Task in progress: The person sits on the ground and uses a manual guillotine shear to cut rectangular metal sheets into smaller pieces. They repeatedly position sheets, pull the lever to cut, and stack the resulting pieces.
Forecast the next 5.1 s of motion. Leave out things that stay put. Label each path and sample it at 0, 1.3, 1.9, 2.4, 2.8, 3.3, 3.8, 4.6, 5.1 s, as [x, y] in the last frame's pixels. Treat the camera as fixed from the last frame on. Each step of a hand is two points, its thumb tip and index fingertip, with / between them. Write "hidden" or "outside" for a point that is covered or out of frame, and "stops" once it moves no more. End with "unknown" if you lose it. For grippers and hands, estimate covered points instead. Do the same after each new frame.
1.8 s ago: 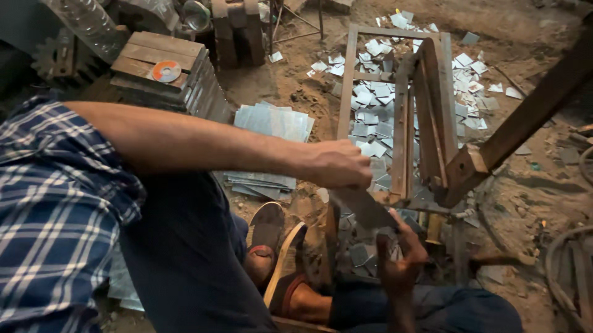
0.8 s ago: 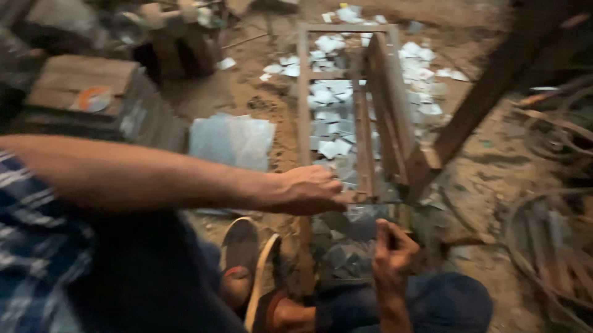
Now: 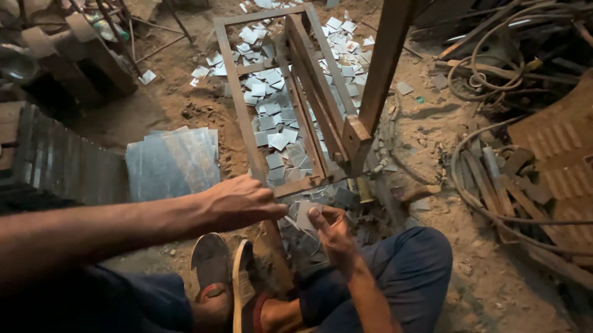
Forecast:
metal strip with a partly cut square end: [296, 214] [300, 207] [298, 206] [300, 205] [300, 207] [298, 200] [299, 199] [297, 210] [300, 207]
left hand: [265, 213]/[277, 211] [279, 200]/[280, 197] [277, 194]/[280, 192] [277, 194]/[280, 191] [270, 197]/[274, 197] [270, 193]/[275, 189] [275, 196]/[272, 191] [274, 201]/[273, 198] [278, 201]/[283, 196]
right hand: [310, 211]/[306, 224] [324, 198]/[316, 188] [298, 217]/[310, 185] [300, 216]/[314, 191] [305, 222]/[330, 182] [308, 214]/[307, 197] [311, 210]/[313, 203] [327, 199]/[327, 212] [333, 200]/[332, 210]

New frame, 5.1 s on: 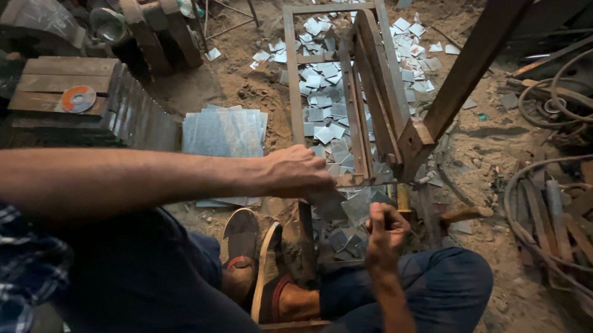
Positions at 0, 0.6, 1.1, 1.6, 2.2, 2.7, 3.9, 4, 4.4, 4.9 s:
metal strip with a partly cut square end: [341, 203] [336, 207] [331, 202] [327, 201] [327, 201] [325, 201] [326, 202] [326, 201] [328, 200] [332, 198]
left hand: [321, 194]/[326, 189] [315, 195]/[311, 191] [314, 186]/[320, 186] [319, 187]/[315, 182] [320, 185]/[314, 181] [320, 186]/[312, 182] [315, 180]/[314, 178] stops
right hand: [375, 204]/[372, 214] [367, 201]/[364, 210] [337, 213]/[352, 189] [342, 207]/[349, 185] [343, 205]/[346, 188] [342, 208]/[340, 200] [382, 215]/[349, 202] [385, 219]/[347, 202] [386, 212]/[353, 198] [362, 210]/[349, 192]

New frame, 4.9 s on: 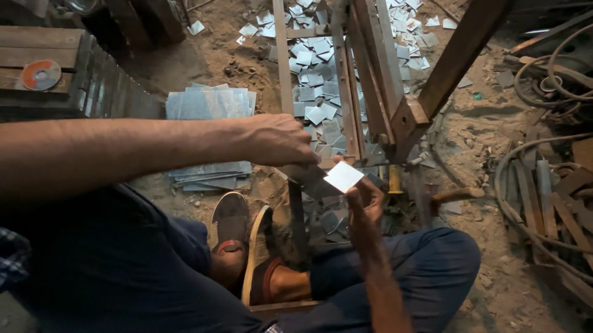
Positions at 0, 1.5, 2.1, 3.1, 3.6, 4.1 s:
left hand: [303, 163]/[302, 160] [308, 161]/[305, 159] [308, 167]/[303, 163] [331, 185]/[331, 180] [327, 163]/[326, 158] [324, 162]/[332, 153]
right hand: [352, 192]/[340, 174] [337, 189]/[337, 176] [332, 191]/[332, 184] [331, 191]/[336, 184] [339, 187]/[343, 186] [346, 183]/[349, 183]

